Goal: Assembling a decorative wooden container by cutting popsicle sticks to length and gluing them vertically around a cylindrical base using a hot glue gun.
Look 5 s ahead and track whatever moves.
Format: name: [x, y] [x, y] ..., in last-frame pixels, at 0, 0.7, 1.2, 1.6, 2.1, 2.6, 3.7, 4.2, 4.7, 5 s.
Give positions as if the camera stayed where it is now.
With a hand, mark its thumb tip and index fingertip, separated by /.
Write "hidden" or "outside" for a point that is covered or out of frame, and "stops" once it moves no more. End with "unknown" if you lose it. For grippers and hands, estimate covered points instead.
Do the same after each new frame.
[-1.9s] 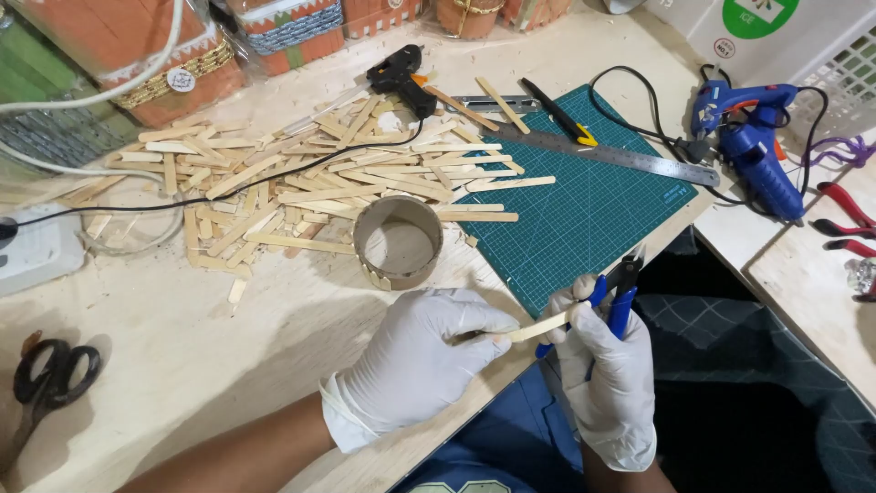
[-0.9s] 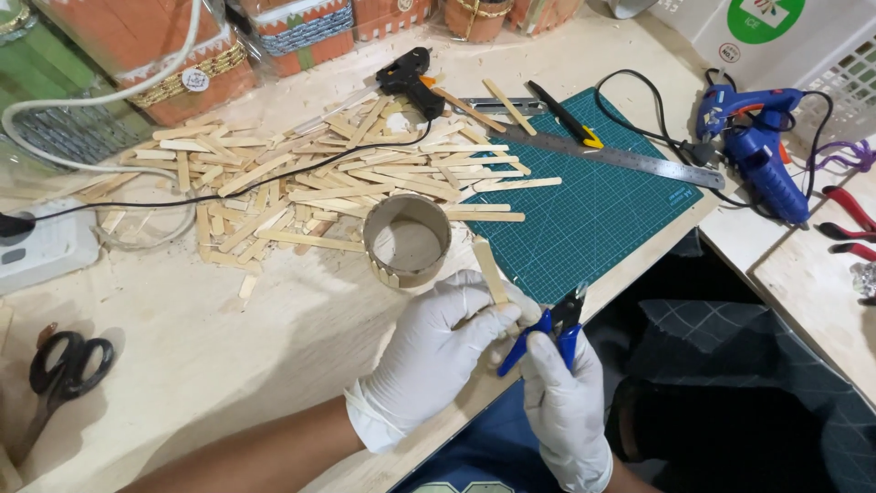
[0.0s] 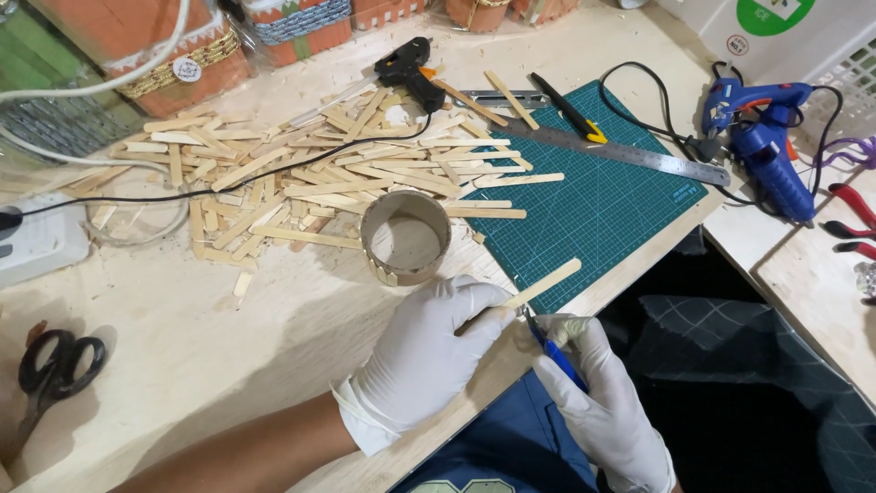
blue-handled flush cutters: [549, 348] [551, 351] [548, 354] [547, 353] [545, 353] [547, 354] [652, 297] [639, 345] [590, 274] [614, 234]
wooden popsicle stick: [523, 297] [530, 303] [531, 310] [532, 314] [529, 311] [532, 320] [545, 312] [531, 312] [510, 320] [493, 313]
short popsicle stick piece: hidden hidden hidden hidden hidden hidden hidden hidden [550, 304] [564, 256]
left hand: [503, 309]/[494, 322] [503, 314]/[483, 345] [505, 322]/[477, 355] [505, 325]/[493, 354] [500, 324]/[483, 350] [511, 329]/[496, 357] [512, 325]/[510, 335] [504, 323]/[512, 331] [508, 323]/[530, 313] [494, 304]/[518, 305]
right hand: [542, 359]/[539, 341] [536, 362]/[541, 326] [535, 364]/[529, 338] [533, 357]/[530, 352] [528, 364]/[531, 347] [520, 351]/[547, 371] [581, 297]/[604, 291] [565, 316]/[594, 319] [554, 289]/[548, 274] [574, 240]/[571, 230]

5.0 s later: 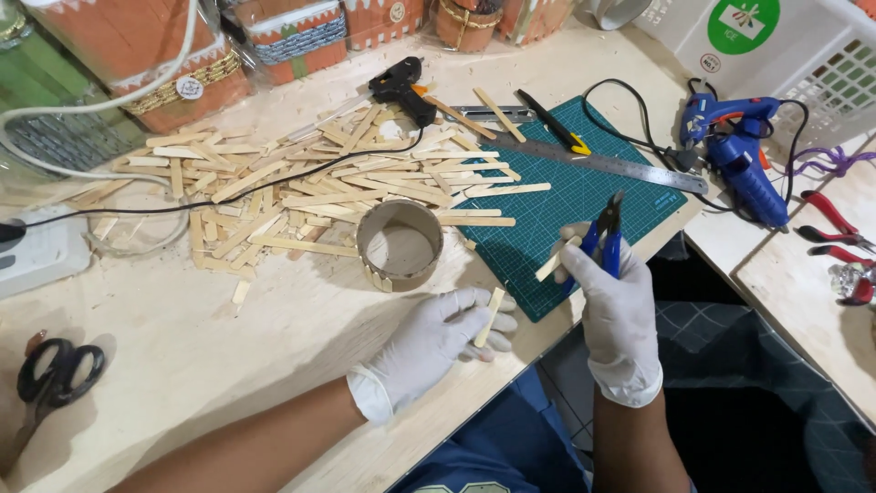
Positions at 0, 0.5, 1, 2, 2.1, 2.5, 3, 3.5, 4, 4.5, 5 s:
blue-handled flush cutters: [602, 238] [565, 311] [552, 325] [547, 360] [547, 360] [553, 364] [553, 356] [561, 228] [563, 206] stops
wooden popsicle stick: [489, 316] [488, 315] [493, 329] [498, 337] [498, 337] [499, 347] [493, 332] [481, 324] [477, 315] [489, 318] [485, 313]
short popsicle stick piece: [556, 260] [515, 309] [500, 329] [500, 339] [500, 339] [501, 348] [495, 334] [489, 328] [491, 315] [496, 318] [501, 316]
left hand: [489, 308]/[513, 309] [514, 328]/[525, 296] [505, 340]/[512, 329] [505, 338]/[512, 331] [505, 337]/[513, 333] [510, 343]/[516, 338] [504, 335]/[506, 329] [510, 331]/[508, 346] [495, 325]/[504, 331] [480, 332]/[490, 321] [490, 321]/[497, 315]
right hand: [564, 245]/[561, 235] [535, 310]/[540, 294] [559, 335]/[555, 326] [560, 372]/[550, 363] [560, 374]/[547, 352] [555, 374]/[528, 379] [535, 355]/[530, 358] [545, 236]/[572, 213] [511, 313]/[508, 283] [503, 322]/[498, 307] [516, 309]/[517, 304]

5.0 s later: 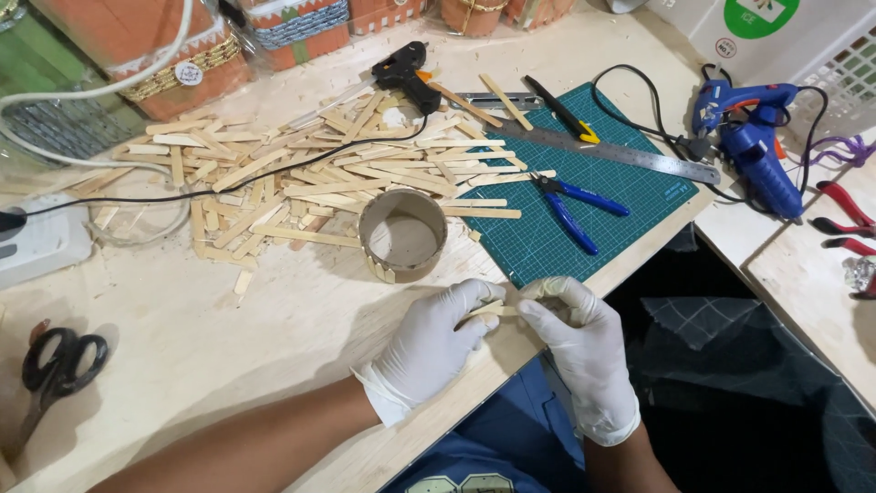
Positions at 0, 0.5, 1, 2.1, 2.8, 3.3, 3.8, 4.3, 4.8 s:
black and yellow utility knife: [563, 110] [563, 110] [563, 110] [563, 110] [563, 106] [603, 59] [500, 30] [459, 83] [469, 70]
wooden popsicle stick: [487, 308] [490, 326] [487, 309] [474, 273] [483, 297] [419, 171] [435, 50] [408, 49] [417, 44]
short popsicle stick piece: [504, 311] [490, 334] [497, 307] [520, 263] stops
left hand: [492, 317]/[499, 310] [472, 337]/[508, 279] [502, 327]/[506, 280] [473, 287]/[489, 280] [483, 295]/[499, 303] [413, 181]/[419, 175] [432, 67]/[439, 52] [397, 71]/[411, 57] [411, 69]/[425, 64]
right hand: [519, 304]/[520, 299] [503, 345]/[498, 309] [509, 310]/[514, 303] [544, 258]/[561, 234] [575, 115]/[580, 120] [616, 83]/[606, 80] [490, 67]/[474, 41] [459, 114]/[439, 96] [475, 96]/[451, 103]

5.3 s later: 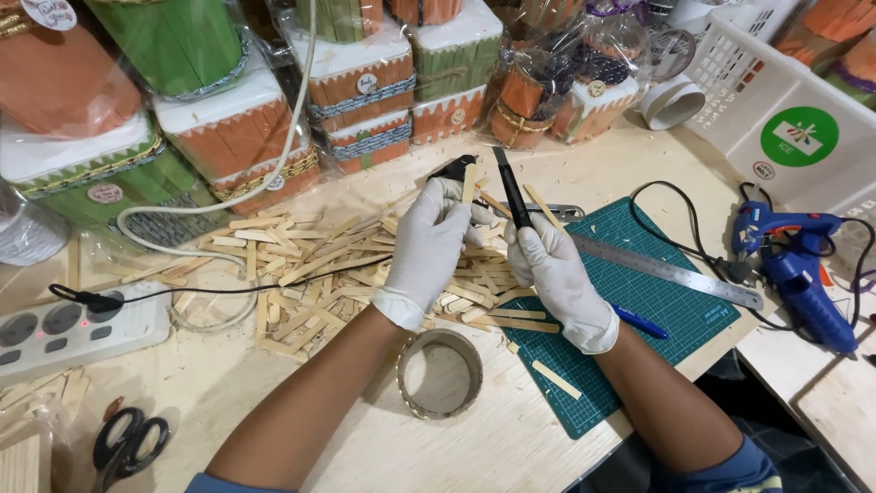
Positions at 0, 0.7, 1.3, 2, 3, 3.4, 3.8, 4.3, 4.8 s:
black and yellow utility knife: [517, 207] [515, 211] [512, 212] [528, 229] [518, 227] [518, 226] [520, 229] [530, 234] [562, 211]
wooden popsicle stick: [468, 186] [471, 189] [473, 191] [482, 199] [487, 219] [487, 218] [492, 225] [497, 231] [513, 223]
left hand: [465, 206]/[475, 201] [458, 204]/[479, 206] [468, 203]/[484, 212] [470, 207]/[487, 219] [485, 212]/[501, 231] [486, 215]/[501, 234] [490, 220]/[499, 237] [507, 236]/[506, 249] [508, 229]/[521, 254]
right hand: [523, 227]/[506, 243] [523, 231]/[506, 247] [518, 235]/[503, 251] [521, 231]/[511, 211] [521, 230]/[516, 229] [519, 231]/[514, 234] [526, 238]/[525, 240] [528, 240]/[539, 237] [562, 209]/[558, 215]

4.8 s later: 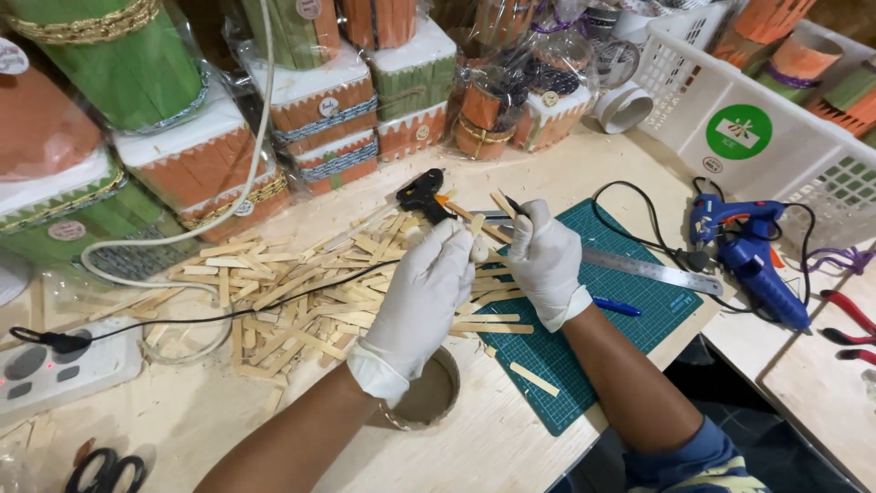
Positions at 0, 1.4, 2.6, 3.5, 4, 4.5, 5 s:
black and yellow utility knife: [523, 215] [504, 240] [531, 230] [518, 260] [557, 205] [526, 240] [530, 240]
wooden popsicle stick: [475, 229] [472, 231] [480, 232] [496, 256] [537, 293] [485, 254] [485, 250]
left hand: [471, 235]/[484, 258] [473, 240]/[483, 246] [478, 246]/[488, 269] [492, 266]/[508, 284] [529, 302]/[542, 325] [478, 266]/[477, 285] [486, 258]/[494, 266]
right hand: [524, 213]/[522, 219] [511, 235]/[497, 256] [542, 240]/[529, 245] [529, 271]/[510, 262] [560, 212]/[552, 214] [482, 245]/[485, 238] [489, 243]/[492, 235]

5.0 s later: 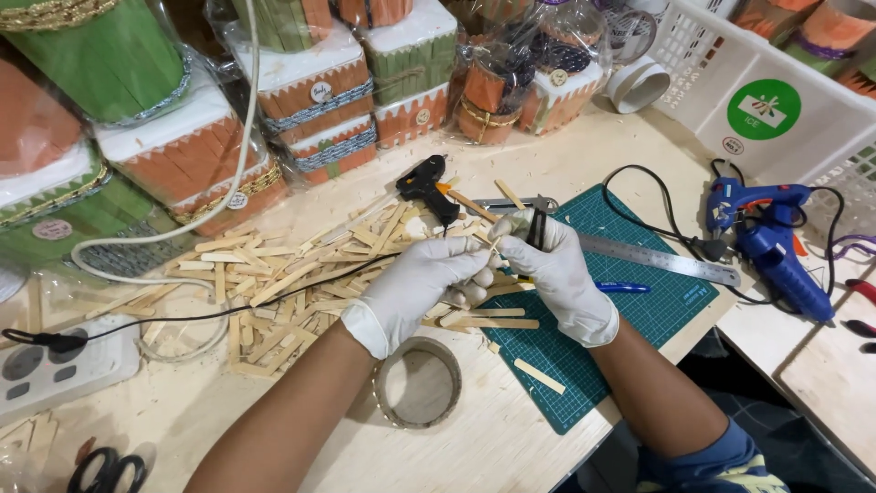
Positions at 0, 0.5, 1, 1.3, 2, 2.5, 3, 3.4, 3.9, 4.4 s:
black and yellow utility knife: [535, 233] [504, 244] [511, 250] [507, 236] [532, 229] [535, 234] [507, 232] [502, 241] [504, 253] [525, 206]
wooden popsicle stick: [487, 244] [483, 243] [484, 253] [480, 243] [484, 240] [478, 259] [468, 233] [474, 236] [479, 251] [488, 253]
left hand: [487, 254]/[496, 261] [482, 242]/[488, 242] [488, 258]/[499, 256] [481, 244]/[493, 257] [476, 252]/[478, 256] [483, 249]/[488, 253] [461, 229]/[471, 228] [466, 236]/[485, 241] [476, 246]/[486, 266] [483, 255]/[489, 274]
right hand: [491, 236]/[494, 228] [508, 241]/[501, 257] [508, 260]/[509, 257] [504, 243]/[513, 241] [490, 227]/[493, 224] [488, 233]/[491, 226] [514, 231]/[495, 248] [508, 245]/[502, 258] [507, 260]/[506, 259] [525, 208]/[529, 223]

